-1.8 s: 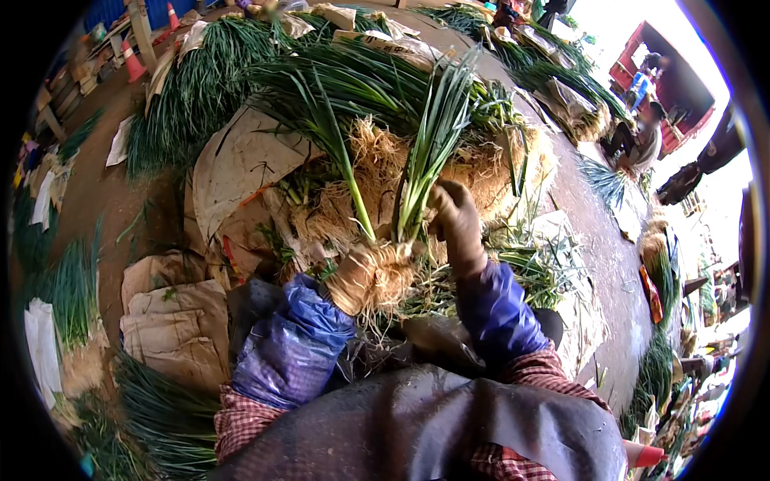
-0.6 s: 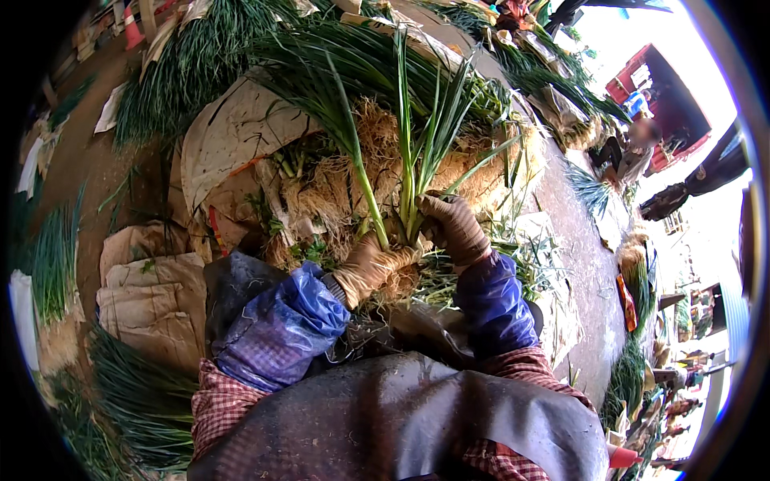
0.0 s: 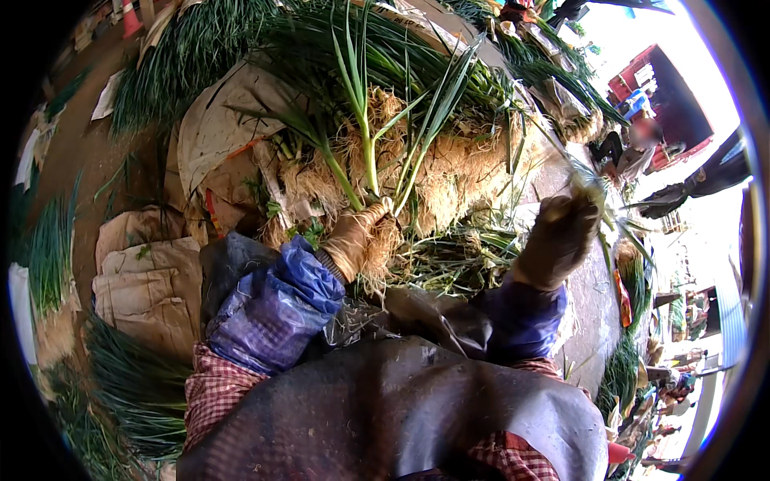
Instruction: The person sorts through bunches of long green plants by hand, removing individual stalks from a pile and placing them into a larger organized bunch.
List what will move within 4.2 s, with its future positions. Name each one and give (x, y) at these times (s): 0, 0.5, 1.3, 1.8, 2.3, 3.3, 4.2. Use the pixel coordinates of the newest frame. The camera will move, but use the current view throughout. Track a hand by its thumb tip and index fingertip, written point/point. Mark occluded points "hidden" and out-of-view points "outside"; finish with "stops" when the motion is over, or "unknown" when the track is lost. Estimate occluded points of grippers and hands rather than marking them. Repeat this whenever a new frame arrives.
bunch of green onions: (371, 166) (394, 186) (369, 165) (380, 185) (352, 181) (363, 198) (323, 169)
left hand: (382, 198)/(386, 203) (418, 235)/(422, 243) (366, 207)/(384, 207) (406, 220)/(418, 222) (395, 222)/(402, 219) (372, 242)/(385, 231) (351, 230)/(360, 202)
right hand: (593, 212)/(582, 186) (398, 151)/(383, 156) (521, 197)/(514, 190) (416, 198)/(405, 202) (545, 180)/(539, 166) (412, 247)/(407, 245) (453, 146)/(462, 116)

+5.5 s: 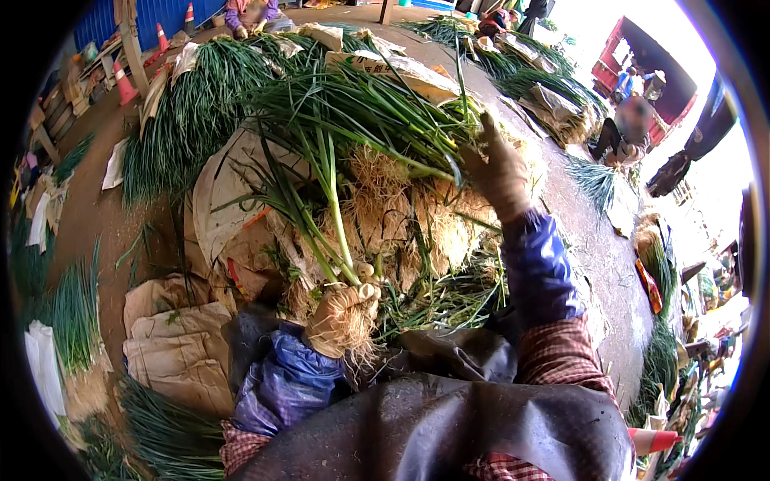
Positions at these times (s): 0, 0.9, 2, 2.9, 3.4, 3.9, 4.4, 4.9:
bunch of green onions: (331, 228) (337, 241) (337, 247) (327, 238) (347, 255) stops
clump of thin green onions: hidden (386, 214) (395, 211) (398, 212) (435, 164) (421, 227) (442, 272) (442, 272)
left hand: (369, 290)/(368, 274) (369, 287)/(380, 280) (376, 290)/(378, 279) (369, 262)/(365, 254) (384, 294)/(389, 284) (376, 287)/(375, 276) (372, 291)/(371, 276) (378, 294)/(371, 282)
right hand: (462, 152)/(486, 114) (382, 290)/(387, 283) (405, 250)/(397, 254) (434, 211)/(446, 204) (401, 223)/(389, 231) (398, 288)/(405, 287) (408, 271)/(419, 242) (391, 283)/(388, 280)

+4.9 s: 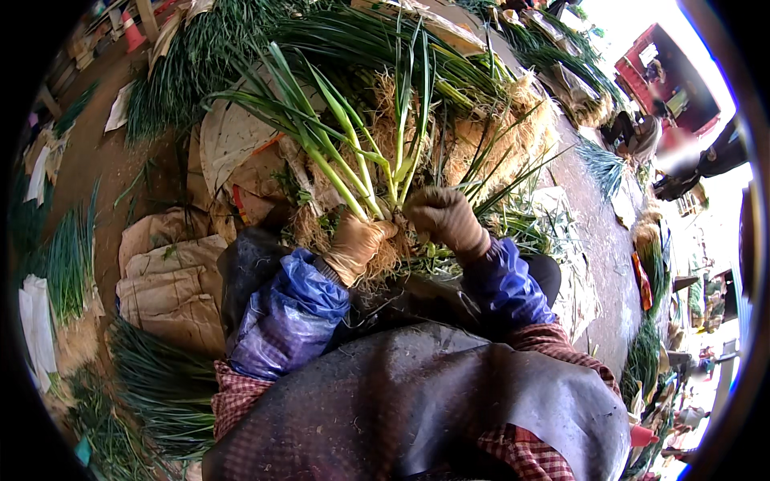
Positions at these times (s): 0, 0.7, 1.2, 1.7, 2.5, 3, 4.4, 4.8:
bunch of green onions: (361, 180) (362, 178) (366, 179) (367, 184) (365, 193) (379, 192) (346, 179) (350, 179)
left hand: (393, 225)/(387, 212) (383, 220)/(378, 208) (385, 212)/(393, 208) (395, 223)/(398, 216) (400, 225)/(398, 218) (388, 228)/(413, 228) (382, 216)/(386, 197) (382, 215)/(388, 191)
right hand: (411, 210)/(408, 208) (400, 207)/(404, 206) (414, 181)/(400, 173) (415, 241)/(420, 239) (416, 254)/(413, 253) (422, 229)/(424, 243) (476, 110)/(472, 131) (425, 131)/(439, 135)

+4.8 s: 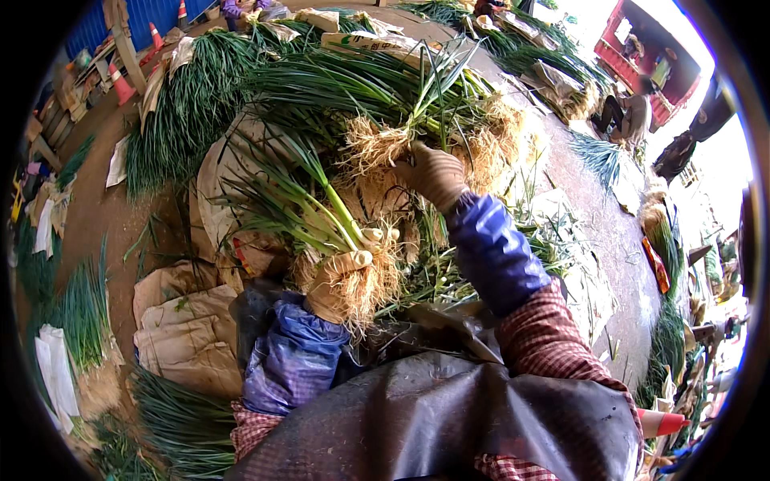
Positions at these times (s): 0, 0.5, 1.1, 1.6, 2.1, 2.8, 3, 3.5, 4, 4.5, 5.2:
bunch of green onions: (331, 228) (330, 233) (316, 232) (340, 244) (341, 241) (336, 245) (336, 234) (350, 238) (318, 232) (321, 240) (307, 236)
small clump of rooted green onions: (421, 111) (415, 180) (433, 213) (437, 163) (415, 176) (417, 213) (423, 205) (438, 170) (413, 161) (451, 187) (404, 185)
long green onion leaf: hidden hidden hidden hidden hidden hidden hidden hidden (454, 268) (505, 322) (388, 335)
left hand: (365, 259)/(369, 234) (366, 250)/(375, 236) (349, 244)/(360, 225) (392, 268)/(393, 252) (390, 268)/(395, 246) (365, 274)/(388, 236) (369, 271)/(377, 241) (395, 279)/(411, 261) (366, 259)/(381, 242) (374, 257)/(388, 241) (336, 251)/(355, 236)
right hand: (402, 165)/(417, 165) (398, 255)/(407, 246) (457, 287)/(458, 282) (419, 195)/(415, 218) (440, 244)/(434, 247) (426, 267)/(435, 263) (420, 247)/(422, 249) (451, 127)/(440, 145) (405, 260)/(400, 251) (452, 317)/(440, 300) (409, 345)/(409, 350)

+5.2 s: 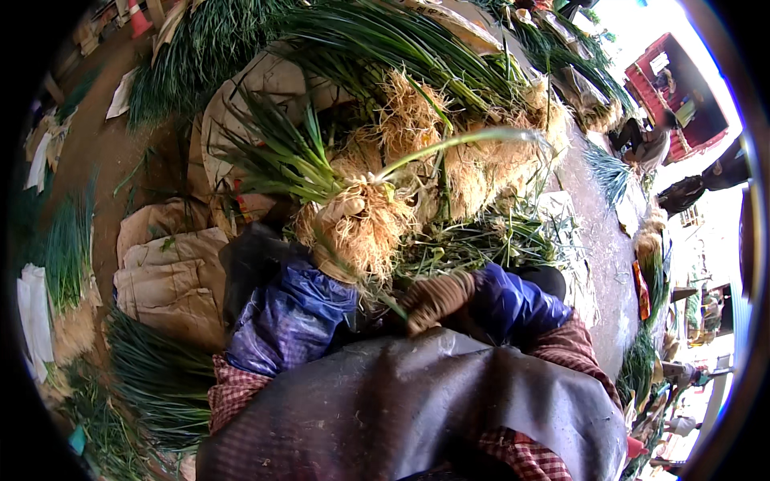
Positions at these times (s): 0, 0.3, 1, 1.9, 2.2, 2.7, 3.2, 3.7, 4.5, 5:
bunch of green onions: (322, 183) (342, 199) (331, 185) (337, 193) (339, 201) (352, 212) (352, 221) (352, 223) (342, 221) (336, 213)
small clump of rooted green onions: (439, 147) (466, 167) (460, 134) hidden hidden hidden hidden hidden hidden hidden
pair of thick green onions: hidden hidden hidden (416, 110) (407, 131) (412, 149) (456, 160) (410, 155) (399, 138) (395, 146)
left hand: (353, 203)/(375, 191) (395, 228)/(407, 220) (373, 232)/(388, 209) (392, 234)/(415, 213) (400, 247)/(420, 230) (409, 259)/(428, 237) (412, 267)/(436, 254) (401, 272)/(428, 259) (369, 280)/(409, 260) (351, 260)/(386, 235)
right hand: (413, 316)/(409, 321) (431, 205)/(404, 187) (445, 212)/(449, 207) (441, 203)/(452, 211) (420, 153)/(414, 164) (446, 155)/(433, 160) (467, 184)/(435, 178) (404, 211)/(404, 201) (419, 168)/(411, 166) (430, 297)/(429, 292)

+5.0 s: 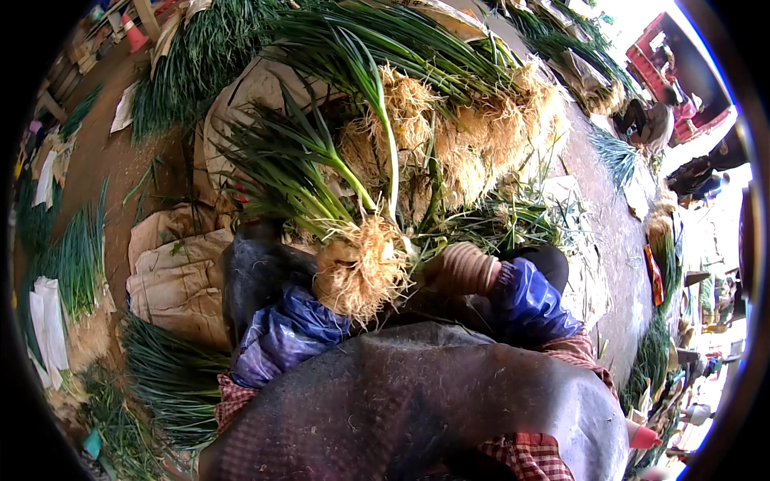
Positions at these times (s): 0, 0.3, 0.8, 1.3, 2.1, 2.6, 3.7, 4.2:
bunch of green onions: (331, 207) (341, 206) (338, 211) (354, 213) (357, 221) (361, 225) (352, 210) (370, 183)
pair of thick green onions: (385, 138) (390, 146) (377, 145) (408, 149) (414, 155) (422, 164) (384, 130) (377, 137)
left hand: (347, 251)/(380, 226) (356, 261)/(395, 242) (368, 246)/(389, 229) (382, 264)/(407, 245) (374, 259)/(415, 255) (374, 276)/(408, 268) (396, 261)/(417, 249) (402, 248)/(424, 238)
right hand: (432, 287)/(431, 282) (448, 239)/(425, 193) (424, 273)/(421, 272) (437, 231)/(420, 204) (424, 241)/(396, 238) (415, 247)/(402, 250) (404, 209)/(400, 207) (417, 199)/(420, 199)

